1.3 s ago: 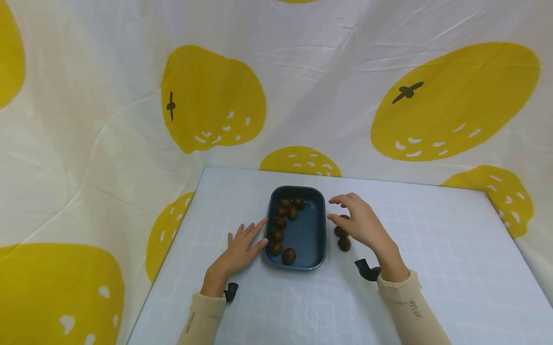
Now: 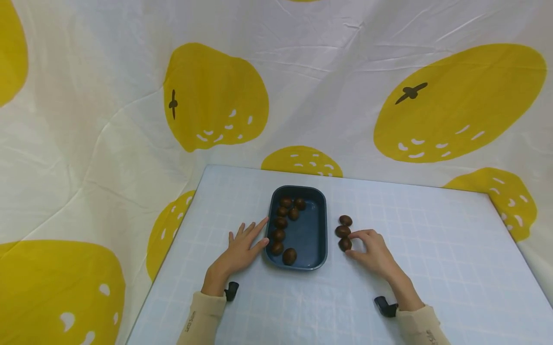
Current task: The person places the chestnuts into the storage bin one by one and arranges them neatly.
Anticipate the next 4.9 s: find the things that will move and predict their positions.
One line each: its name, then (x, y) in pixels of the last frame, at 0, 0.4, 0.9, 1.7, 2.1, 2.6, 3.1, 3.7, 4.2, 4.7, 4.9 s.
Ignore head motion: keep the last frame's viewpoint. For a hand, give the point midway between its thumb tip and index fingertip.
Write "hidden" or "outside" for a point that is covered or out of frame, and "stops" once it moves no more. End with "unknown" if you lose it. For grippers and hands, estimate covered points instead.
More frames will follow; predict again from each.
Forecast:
brown chestnut: (345, 244) (344, 246) (344, 247) (345, 246) (344, 238) (334, 223) (315, 207) (295, 202) (295, 211) (294, 218) (294, 220)
right hand: (349, 247) (348, 250) (347, 251) (348, 250) (346, 242) (334, 228) (316, 211) (292, 205) (289, 217) (291, 225) (293, 224)

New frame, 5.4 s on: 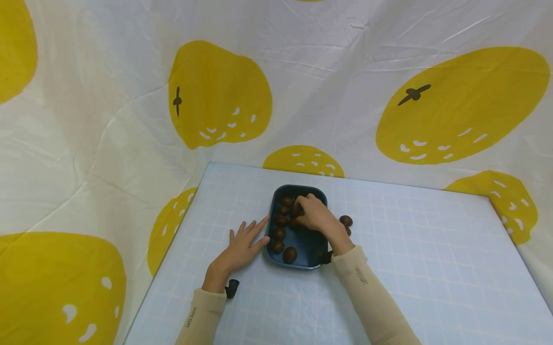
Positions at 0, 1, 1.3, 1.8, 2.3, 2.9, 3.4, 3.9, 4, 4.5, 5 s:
brown chestnut: (347, 231) (347, 231) (347, 231) (343, 231) (343, 231) (343, 233) (344, 232) (346, 231) (346, 230) (344, 224) (336, 220)
right hand: (295, 215) (338, 212) (347, 220) (348, 232) (346, 234) (346, 235) (346, 236) (348, 235) (348, 234) (344, 229) (336, 224)

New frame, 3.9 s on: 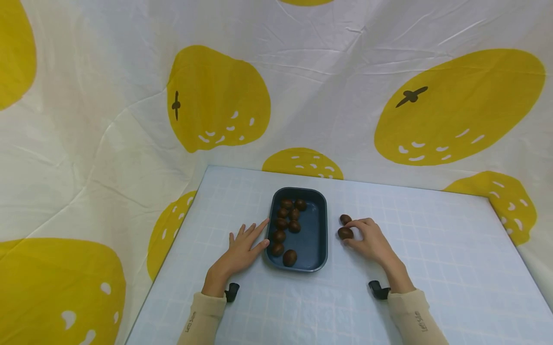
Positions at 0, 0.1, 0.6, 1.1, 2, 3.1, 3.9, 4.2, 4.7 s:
brown chestnut: (346, 233) (346, 232) (343, 226) (335, 222) (309, 214) (292, 216) (294, 233) (294, 235) (296, 240)
right hand: (347, 236) (347, 236) (344, 231) (335, 226) (307, 218) (287, 220) (291, 239) (289, 238) (292, 220)

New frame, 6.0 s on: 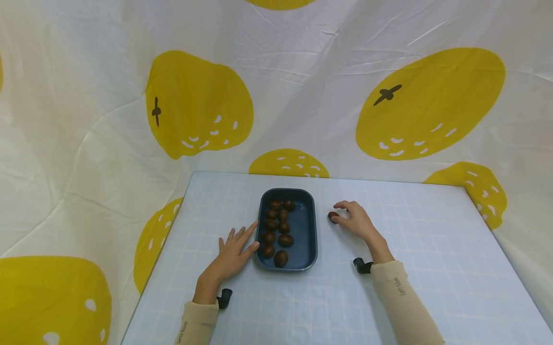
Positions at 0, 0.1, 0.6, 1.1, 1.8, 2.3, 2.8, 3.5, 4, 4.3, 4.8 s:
brown chestnut: (333, 217) (333, 216) (333, 216) (334, 216) (332, 212) (316, 213) (296, 213) (279, 215) (278, 227) (278, 235) (278, 240)
right hand: (334, 214) (334, 215) (334, 219) (335, 219) (331, 215) (314, 217) (293, 218) (274, 220) (273, 235) (276, 244) (277, 246)

